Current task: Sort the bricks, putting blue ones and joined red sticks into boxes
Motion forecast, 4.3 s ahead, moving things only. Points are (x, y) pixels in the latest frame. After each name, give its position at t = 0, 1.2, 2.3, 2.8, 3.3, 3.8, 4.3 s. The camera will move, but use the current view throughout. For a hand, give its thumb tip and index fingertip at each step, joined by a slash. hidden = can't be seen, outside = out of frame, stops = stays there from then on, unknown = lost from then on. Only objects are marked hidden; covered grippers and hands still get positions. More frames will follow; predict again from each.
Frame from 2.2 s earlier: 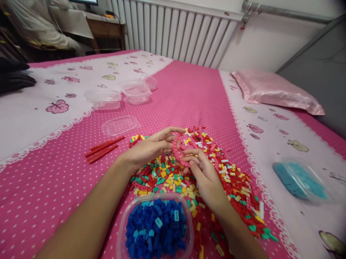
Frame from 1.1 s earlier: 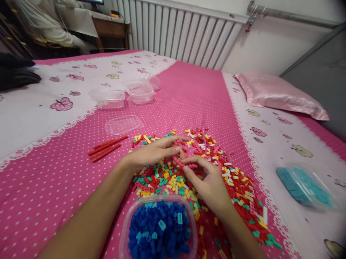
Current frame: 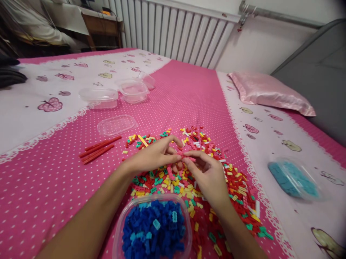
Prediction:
pink joined brick strip: (181, 155) (185, 155) (189, 155) (189, 155) (191, 154) (194, 151) (194, 152)
left hand: (187, 157)/(183, 151) (188, 159)/(187, 156) (185, 158)/(187, 157) (183, 158)/(188, 156) stops
right hand: (184, 159)/(183, 156) (190, 155)/(186, 156) (192, 158)/(193, 154) (194, 156)/(194, 153) (193, 156)/(195, 152) (195, 153)/(200, 150) (193, 153)/(199, 150)

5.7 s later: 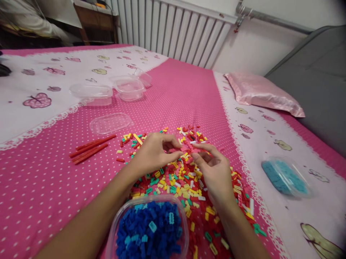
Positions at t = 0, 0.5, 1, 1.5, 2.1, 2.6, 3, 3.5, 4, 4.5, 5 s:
pink joined brick strip: (187, 148) (184, 154) (181, 151) (180, 154) (180, 154) hidden hidden hidden (171, 158) (173, 160) (177, 162)
left hand: (182, 153)/(181, 153) (180, 156)/(180, 154) (176, 154)/(177, 152) (177, 156)/(173, 156) (178, 159)/(174, 158) (140, 144)/(142, 143) (147, 178)/(152, 167) (169, 177)/(173, 172) (168, 162)/(169, 153) (175, 166)/(170, 158) (175, 166)/(172, 163)
right hand: (190, 153)/(192, 147) (183, 158)/(183, 150) (184, 158)/(183, 147) (183, 160)/(181, 152) (182, 161)/(179, 151) (191, 159)/(192, 155) (189, 160)/(190, 160) (184, 160)/(180, 159) (183, 161)/(178, 159) (178, 163)/(175, 162) (178, 162)/(177, 162)

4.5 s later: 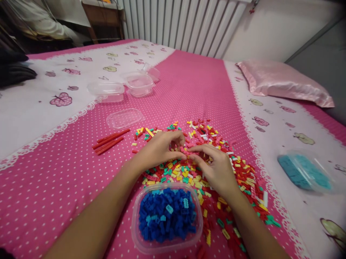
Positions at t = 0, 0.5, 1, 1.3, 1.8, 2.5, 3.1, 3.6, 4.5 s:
pink joined brick strip: (185, 151) (188, 153) (190, 151) (187, 151) (189, 152) (188, 152) (187, 153) (190, 151) (167, 136)
left hand: (187, 156)/(182, 149) (187, 156)/(184, 154) (189, 157)/(186, 153) (185, 154)/(184, 153) (188, 155)/(184, 155) (185, 154)/(184, 153) (185, 156)/(184, 155) (188, 154)/(189, 153) (172, 138)/(171, 138)
right hand: (189, 154)/(187, 152) (189, 153)/(189, 153) (190, 152)/(189, 153) (192, 152)/(192, 152) (189, 154)/(188, 152) (190, 154)/(189, 152) (188, 154)/(188, 153) (189, 155)/(198, 146) (193, 155)/(191, 153)

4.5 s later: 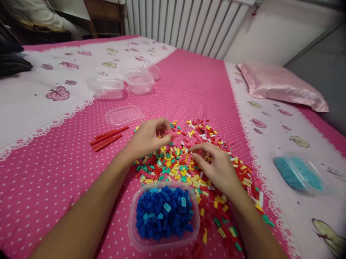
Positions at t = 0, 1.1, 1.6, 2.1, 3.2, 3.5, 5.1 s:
pink joined brick strip: (167, 135) (163, 129) (160, 128) (162, 128) (163, 127) (163, 127) hidden
left hand: (172, 136)/(170, 137) (170, 132)/(167, 133) (165, 130)/(165, 129) (168, 130)/(166, 130) stops
right hand: (192, 154)/(190, 152) (181, 167)/(180, 160) (200, 156)/(200, 157) (219, 158)/(210, 150) (215, 176)/(213, 172) (225, 164)/(226, 168) (240, 162)/(242, 166)

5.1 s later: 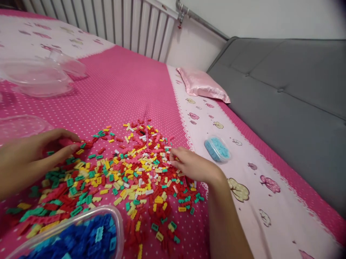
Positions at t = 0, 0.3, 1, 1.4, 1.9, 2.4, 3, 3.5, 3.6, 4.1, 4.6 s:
pink joined brick strip: hidden hidden (75, 147) (76, 147) (76, 148) (93, 155) (108, 170) (115, 171) (117, 171) (117, 167) (118, 169)
small white brick: hidden (174, 154) (134, 172) (167, 149) (170, 151) (156, 167) (125, 173) hidden hidden hidden hidden
right hand: (175, 162)/(175, 165) (176, 155)/(177, 158) (139, 172)/(139, 172) (166, 149)/(170, 151) (168, 154)/(169, 154) (154, 169)/(157, 167) (128, 175)/(128, 176) (116, 175)/(119, 169) (118, 172)/(121, 171) (120, 170)/(133, 160) (113, 171)/(133, 168)

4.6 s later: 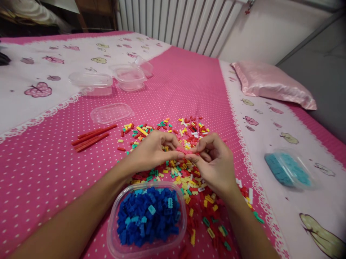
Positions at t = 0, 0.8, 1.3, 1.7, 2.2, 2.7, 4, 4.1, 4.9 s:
pink joined brick strip: (186, 151) (176, 148) (177, 157) (177, 163) (167, 139) hidden hidden hidden hidden
left hand: (190, 158)/(181, 156) (179, 154)/(180, 154) (180, 164)/(176, 161) (181, 172)/(179, 170) (171, 145)/(170, 144) (142, 113)/(145, 109) (146, 140)/(145, 139) (147, 137)/(144, 138) (150, 169)/(152, 169)
right hand: (182, 151)/(199, 153) (184, 150)/(201, 143) (176, 159)/(191, 154) (173, 166)/(187, 167) (186, 152)/(194, 157) (178, 159)/(178, 146) (189, 147)/(195, 155) (190, 146)/(195, 155) (187, 152)/(192, 161)

